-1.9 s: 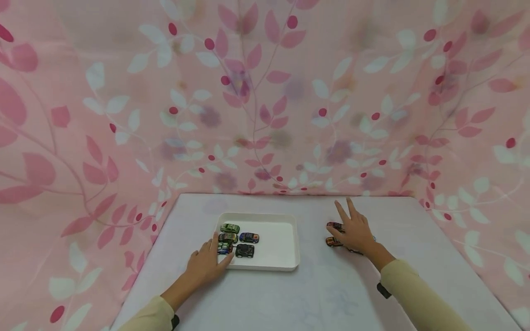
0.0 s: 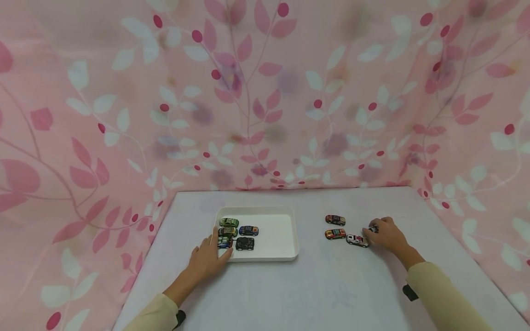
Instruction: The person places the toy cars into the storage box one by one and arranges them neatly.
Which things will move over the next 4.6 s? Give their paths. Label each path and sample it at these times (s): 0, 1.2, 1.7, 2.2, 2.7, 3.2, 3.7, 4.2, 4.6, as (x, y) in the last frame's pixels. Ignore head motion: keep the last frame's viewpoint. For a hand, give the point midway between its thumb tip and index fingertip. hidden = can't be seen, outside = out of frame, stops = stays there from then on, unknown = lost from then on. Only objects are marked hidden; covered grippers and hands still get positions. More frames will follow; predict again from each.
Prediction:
white and blue toy car: (373, 229) (335, 204) (305, 207) (281, 210) (267, 216) (259, 219) (253, 220) stops
right hand: (368, 234) (334, 208) (303, 210) (278, 211) (264, 221) (257, 221) stops

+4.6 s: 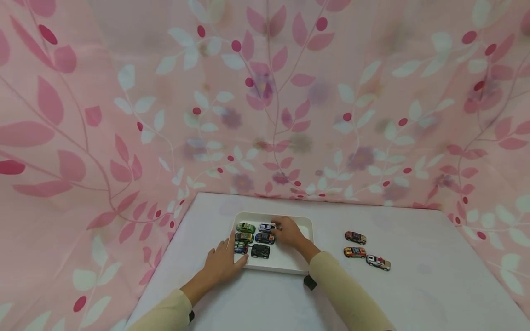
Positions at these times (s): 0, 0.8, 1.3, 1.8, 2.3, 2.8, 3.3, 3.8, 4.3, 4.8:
orange and yellow toy car: (354, 252) (354, 252) (354, 252) (354, 252) (354, 252) (353, 252) (342, 239) (338, 237) (311, 230) (289, 246)
right hand: (270, 227) (329, 215) (358, 225) (354, 235) (351, 253) (351, 254) (336, 243) (331, 240) (305, 233) (284, 247)

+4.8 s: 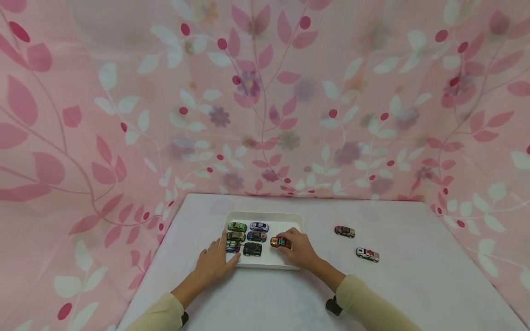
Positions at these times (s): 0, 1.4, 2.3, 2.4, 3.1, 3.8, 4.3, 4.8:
white and red toy car: (368, 255) (368, 255) (368, 255) (368, 255) (368, 255) (368, 255) (371, 253) (348, 235)
right hand: (276, 244) (274, 253) (311, 223) (324, 224) (342, 235) (358, 248) (366, 259) (344, 239)

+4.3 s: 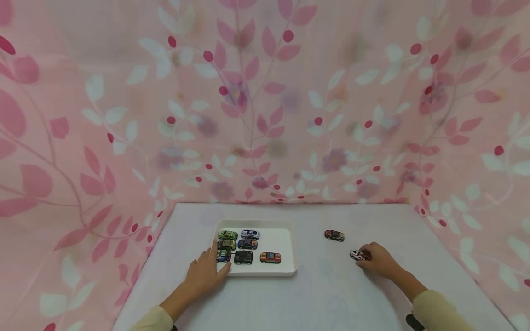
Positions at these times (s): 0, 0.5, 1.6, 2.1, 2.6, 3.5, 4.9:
white and red toy car: (359, 255) (337, 238) (275, 236) (273, 240) stops
right hand: (356, 260) (333, 242) (272, 239) (270, 241) (270, 243) (297, 224) (333, 238)

